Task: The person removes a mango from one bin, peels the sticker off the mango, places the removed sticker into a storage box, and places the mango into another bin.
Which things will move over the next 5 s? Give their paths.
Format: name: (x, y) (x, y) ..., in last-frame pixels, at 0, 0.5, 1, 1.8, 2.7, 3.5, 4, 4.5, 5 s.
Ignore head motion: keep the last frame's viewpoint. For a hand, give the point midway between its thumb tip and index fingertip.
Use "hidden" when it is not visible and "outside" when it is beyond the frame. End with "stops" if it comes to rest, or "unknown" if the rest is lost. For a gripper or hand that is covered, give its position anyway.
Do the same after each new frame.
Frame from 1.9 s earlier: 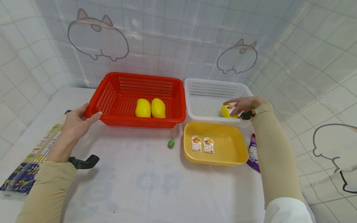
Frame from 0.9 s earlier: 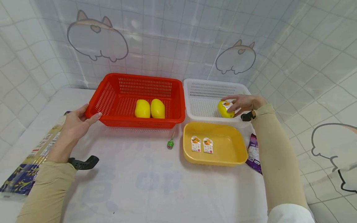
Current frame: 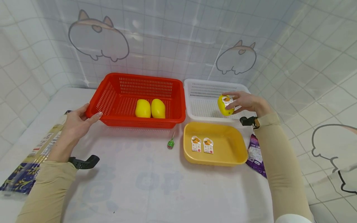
yellow mango: (225, 105) (225, 104) (220, 105) (211, 110) (195, 123) (174, 135) (163, 146) (157, 155) (156, 156)
white sticker with mango picture: (228, 102) (228, 101) (224, 104) (215, 109) (199, 123) (180, 138) (168, 149) (159, 158) (157, 159)
left hand: (86, 106) (86, 106) (86, 106) (86, 105) (87, 105) (87, 105) (86, 105) (87, 104) (114, 106)
right hand: (220, 101) (219, 100) (215, 102) (205, 108) (189, 122) (168, 138) (157, 151) (149, 160) (147, 161)

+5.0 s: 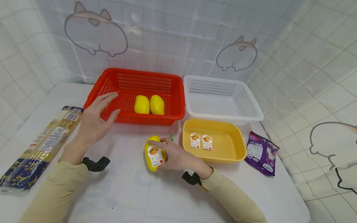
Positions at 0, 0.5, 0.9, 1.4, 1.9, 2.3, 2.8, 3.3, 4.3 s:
left hand: (112, 103) (137, 130) (139, 138) (147, 150) (151, 152) stops
right hand: (145, 158) (147, 155) (150, 153) (151, 153) (149, 153) (152, 150) (154, 147) stops

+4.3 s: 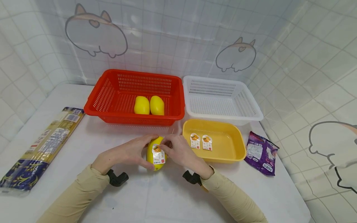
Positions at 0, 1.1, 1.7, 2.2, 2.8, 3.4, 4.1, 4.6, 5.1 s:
white sticker with mango picture: (158, 154) (158, 154) (157, 154) (164, 146) (167, 144) (173, 139) (180, 134) (189, 134) (197, 132)
right hand: (154, 148) (153, 149) (153, 149) (160, 140) (163, 138) (169, 134) (177, 134) (186, 133) (195, 133)

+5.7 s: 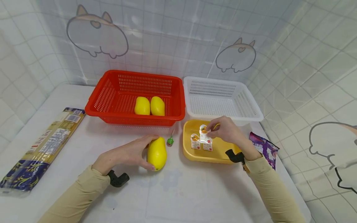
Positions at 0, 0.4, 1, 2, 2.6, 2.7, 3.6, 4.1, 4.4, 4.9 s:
white sticker with mango picture: (205, 134) (210, 135) (216, 140) (219, 143) stops
right hand: (202, 134) (207, 136) (213, 141) (215, 145) (216, 145) (216, 145) (217, 145) (217, 145) (218, 145) (215, 143)

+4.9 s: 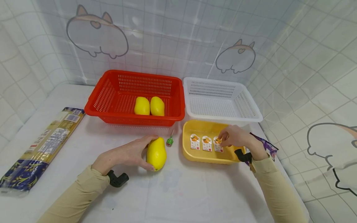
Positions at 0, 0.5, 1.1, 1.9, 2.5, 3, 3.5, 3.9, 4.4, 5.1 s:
right hand: (215, 143) (208, 140) (191, 138) (165, 144) (154, 150) (152, 149) (151, 149) (150, 150) (149, 150) (147, 151)

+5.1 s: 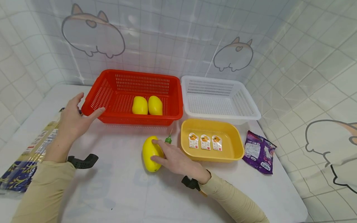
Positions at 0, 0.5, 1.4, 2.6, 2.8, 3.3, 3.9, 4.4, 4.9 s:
yellow mango: (152, 154) (152, 154) (151, 155) (150, 155) (150, 153) (153, 147) (158, 136) (158, 128) (159, 120)
right hand: (146, 150) (146, 149) (144, 152) (143, 150) (144, 149) (148, 142) (153, 130) (154, 122) (154, 112)

